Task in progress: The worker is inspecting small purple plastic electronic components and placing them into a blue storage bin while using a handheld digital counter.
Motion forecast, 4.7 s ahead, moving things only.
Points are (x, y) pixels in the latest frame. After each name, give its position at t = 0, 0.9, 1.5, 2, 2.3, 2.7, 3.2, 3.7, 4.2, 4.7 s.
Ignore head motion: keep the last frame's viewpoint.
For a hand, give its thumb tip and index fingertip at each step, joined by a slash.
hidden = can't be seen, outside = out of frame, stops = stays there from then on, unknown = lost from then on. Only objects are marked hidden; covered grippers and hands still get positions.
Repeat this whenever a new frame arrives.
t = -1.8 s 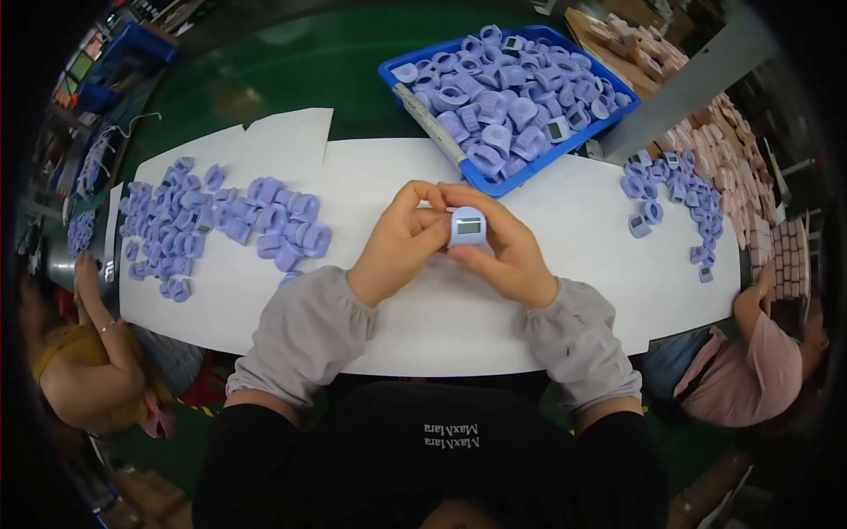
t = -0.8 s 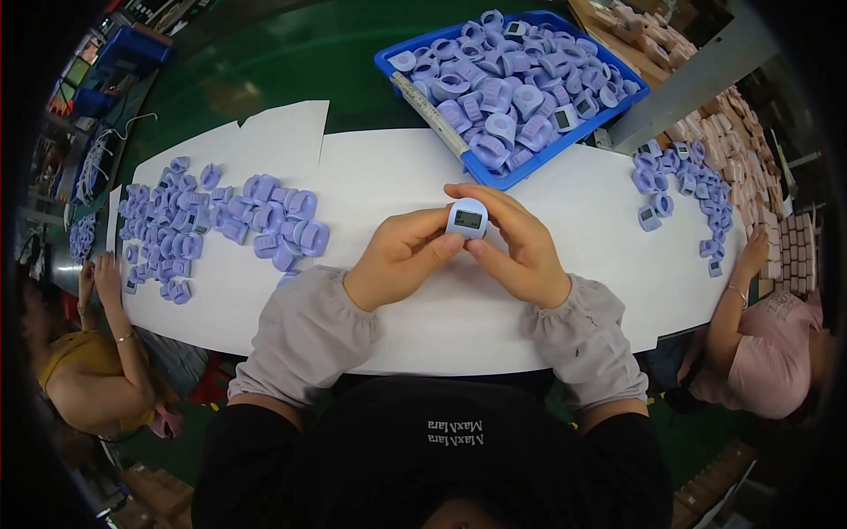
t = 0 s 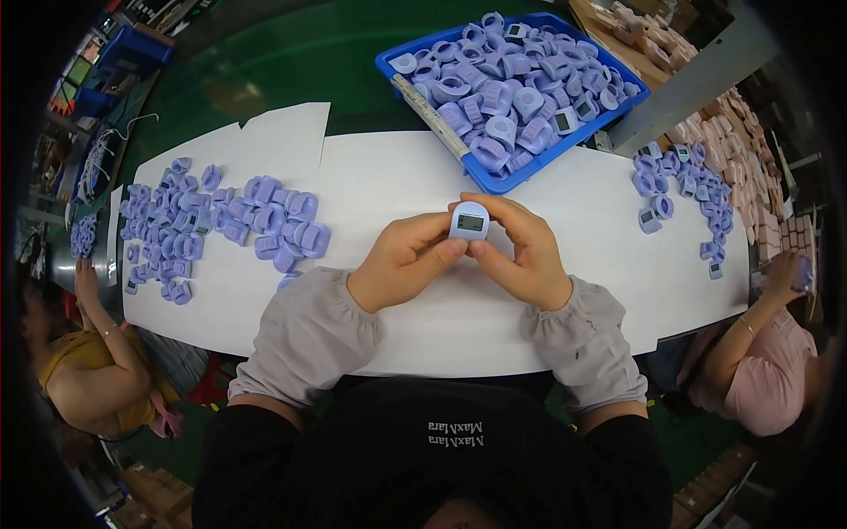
purple ring counter: (470, 221) (473, 221) (481, 217) (619, 226) (690, 235) stops
purple ring counter: (315, 239) (315, 239) (315, 239) (330, 228) (466, 205) (462, 211) (457, 210) (466, 213) (470, 218) (474, 220)
left hand: (456, 245)/(475, 225) (455, 242)/(475, 230) (457, 252)/(467, 228) (334, 247)/(335, 225) (460, 231)/(456, 213) (460, 231)/(458, 207) (458, 235)/(463, 211) (458, 236)/(475, 216) (454, 238)/(474, 219) (461, 241)/(479, 218)
right hand: (478, 246)/(466, 198) (481, 245)/(467, 200) (491, 243)/(490, 197) (652, 181)/(673, 156) (482, 226)/(471, 190) (479, 235)/(474, 194) (475, 236)/(482, 197) (474, 242)/(471, 188) (472, 245)/(472, 190) (481, 240)/(473, 198)

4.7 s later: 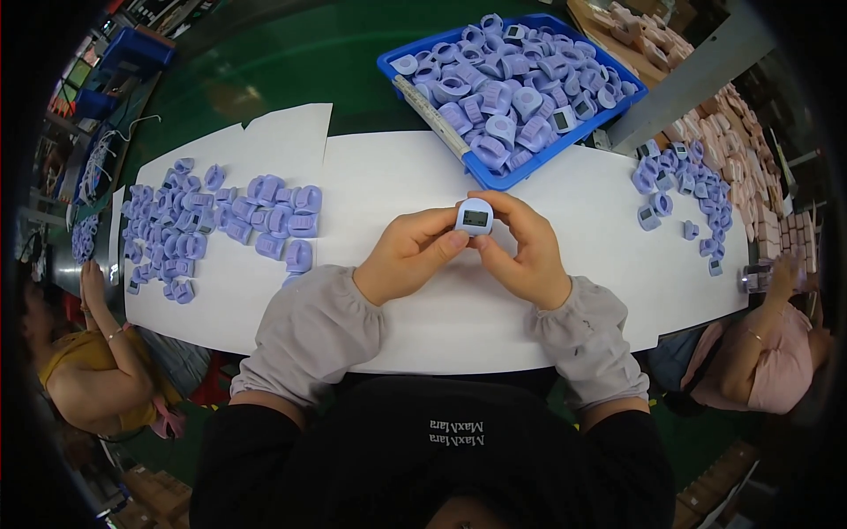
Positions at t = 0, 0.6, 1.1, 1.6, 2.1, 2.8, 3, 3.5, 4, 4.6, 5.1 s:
purple ring counter: (475, 217) (475, 214) (630, 188) hidden hidden hidden hidden hidden hidden hidden hidden
purple ring counter: (307, 200) (307, 200) (309, 216) (431, 205) (460, 228) (472, 215) (472, 215) (473, 217) (475, 217) (474, 218) (519, 208)
left hand: (463, 238)/(480, 216) (460, 233)/(482, 218) (342, 214)/(326, 201) (413, 204)/(418, 198) (445, 210)/(450, 203) (462, 236)/(481, 230) (460, 237)/(478, 231) (462, 240)/(476, 230) (461, 240)/(476, 229) (458, 234)/(475, 231) (428, 270)/(429, 225)
right hand: (482, 237)/(474, 195) (472, 241)/(473, 190) (618, 200)/(636, 172) (511, 221)/(504, 172) (457, 252)/(451, 205) (475, 249)/(465, 186) (478, 247)/(468, 187) (482, 249)/(467, 191) (483, 241)/(471, 192) (484, 239)/(473, 198) (519, 227)/(525, 187)

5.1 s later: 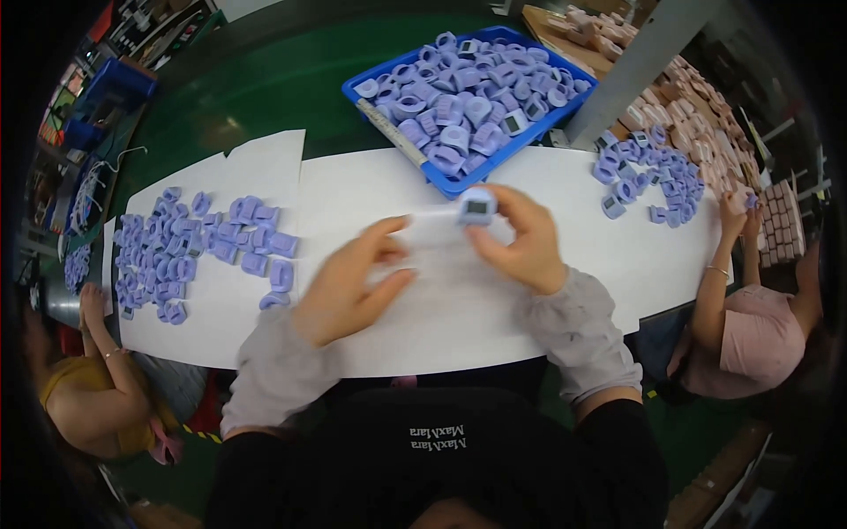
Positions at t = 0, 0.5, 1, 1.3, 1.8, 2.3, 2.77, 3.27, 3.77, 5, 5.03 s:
purple ring counter: (281, 275) (323, 275) (427, 217) (438, 212) (427, 218) (430, 213) (433, 214) (433, 216) (434, 214) (649, 176) (649, 175)
purple ring counter: (273, 302) (273, 302) (273, 302) (273, 302) (273, 302) (273, 302) (273, 302) (273, 302) (273, 302) (313, 253) (313, 252)
left hand: (398, 273)/(396, 231) (332, 284)/(317, 263) (409, 204)/(423, 194) (432, 242)/(441, 212) (421, 236)/(437, 212) (424, 236)/(443, 212) (423, 229)/(445, 226) (422, 231)/(444, 228) (423, 229)/(445, 230) (317, 258)/(304, 246) (317, 258)/(304, 246)
right hand: (482, 227)/(483, 189) (548, 183)/(558, 153) (430, 240)/(425, 186) (438, 229)/(440, 183) (432, 241)/(424, 199) (442, 233)/(430, 193) (442, 234)/(433, 195) (444, 234)/(432, 197) (443, 234)/(432, 196) (615, 172)/(639, 154) (618, 168)/(646, 151)

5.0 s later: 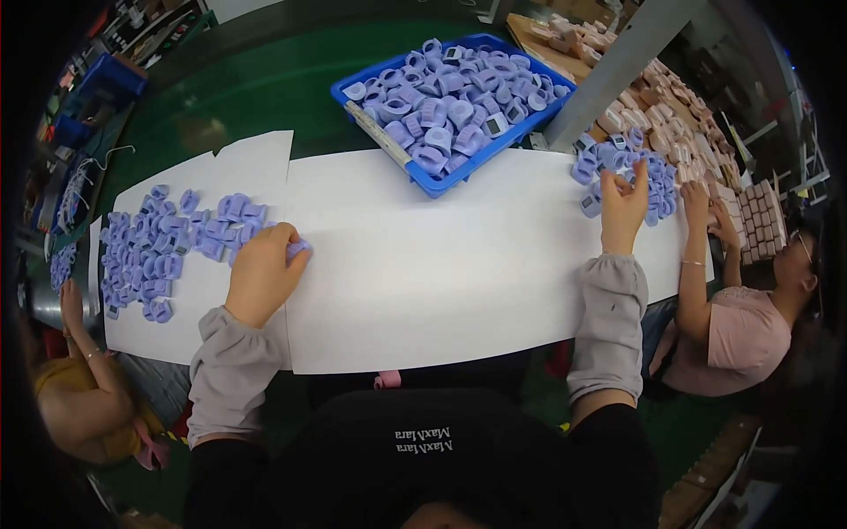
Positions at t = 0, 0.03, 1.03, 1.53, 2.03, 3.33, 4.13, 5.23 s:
purple ring counter: (299, 250) (300, 249) (404, 190) (407, 199) (411, 202) (416, 206) (619, 174) hidden
purple ring counter: (272, 235) (272, 235) (272, 235) (272, 235) (272, 235) (272, 235) (269, 233) (398, 204)
left hand: (303, 256)/(291, 244) (303, 255)/(290, 243) (399, 215)/(406, 194) (407, 220)/(423, 208) (409, 225)/(423, 211) (411, 229)/(427, 215) (274, 236)/(254, 233) (399, 226)/(402, 197)
right hand: (592, 172)/(617, 155) (596, 168)/(623, 152) (415, 229)/(417, 195) (422, 229)/(417, 179) (424, 228)/(417, 182) (428, 231)/(418, 193) (599, 173)/(617, 159) (411, 225)/(411, 182)

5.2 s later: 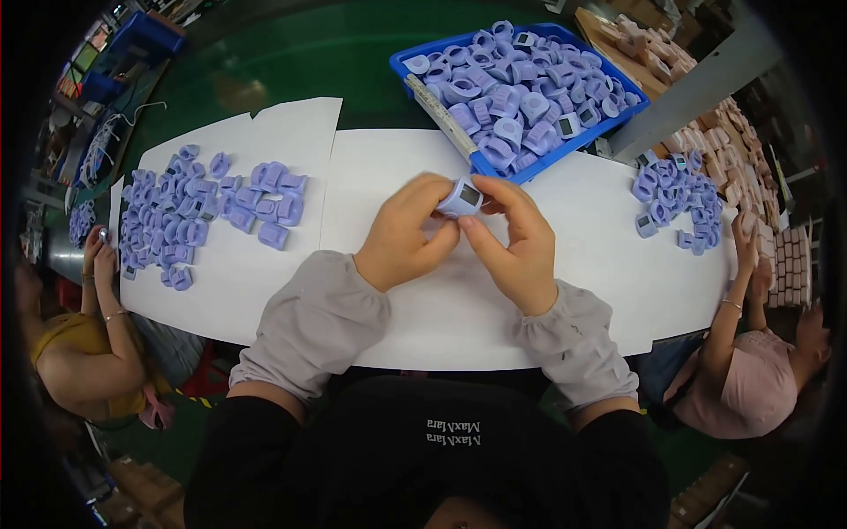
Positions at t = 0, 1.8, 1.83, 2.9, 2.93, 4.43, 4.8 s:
purple ring counter: (291, 184) (291, 184) (291, 184) (291, 184) (291, 184) (450, 206) (464, 204)
left hand: (454, 221)/(462, 190) (459, 224)/(480, 217) (460, 224)/(481, 217) (462, 223)/(483, 213) (464, 222)/(483, 213) (438, 210)/(447, 191) (459, 230)/(469, 208)
right hand: (468, 223)/(474, 175) (475, 229)/(468, 185) (475, 230)/(468, 187) (472, 229)/(472, 180) (471, 228)/(473, 179) (448, 234)/(455, 195) (473, 222)/(477, 178)

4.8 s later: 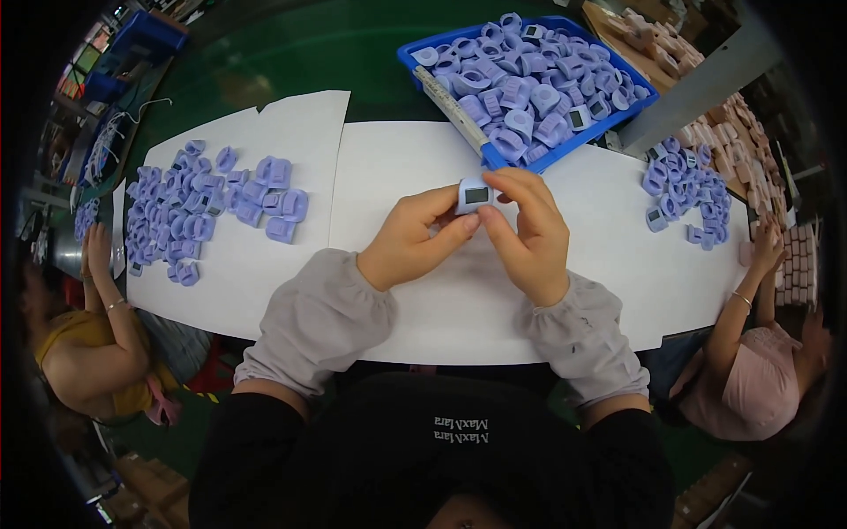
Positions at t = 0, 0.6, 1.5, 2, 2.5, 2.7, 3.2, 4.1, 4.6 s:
purple ring counter: (475, 196) (473, 194) (477, 199) (480, 192) (512, 100) hidden hidden hidden hidden
purple ring counter: (279, 173) (279, 173) (279, 173) (279, 173) (274, 172) (272, 171) (484, 193) (469, 188) (475, 188)
left hand: (470, 222)/(480, 200) (468, 215)/(487, 207) (465, 217)/(483, 214) (466, 212)/(480, 208) (340, 170)/(325, 162) (277, 173)/(264, 172) (473, 182)/(484, 194) (468, 210)/(479, 195) (466, 212)/(479, 200)
right hand: (485, 214)/(489, 169) (480, 222)/(480, 171) (481, 223)/(476, 181) (482, 218)/(484, 172) (514, 137)/(507, 103) (505, 155)/(497, 118) (493, 196)/(490, 146) (479, 217)/(477, 169) (481, 218)/(482, 166)

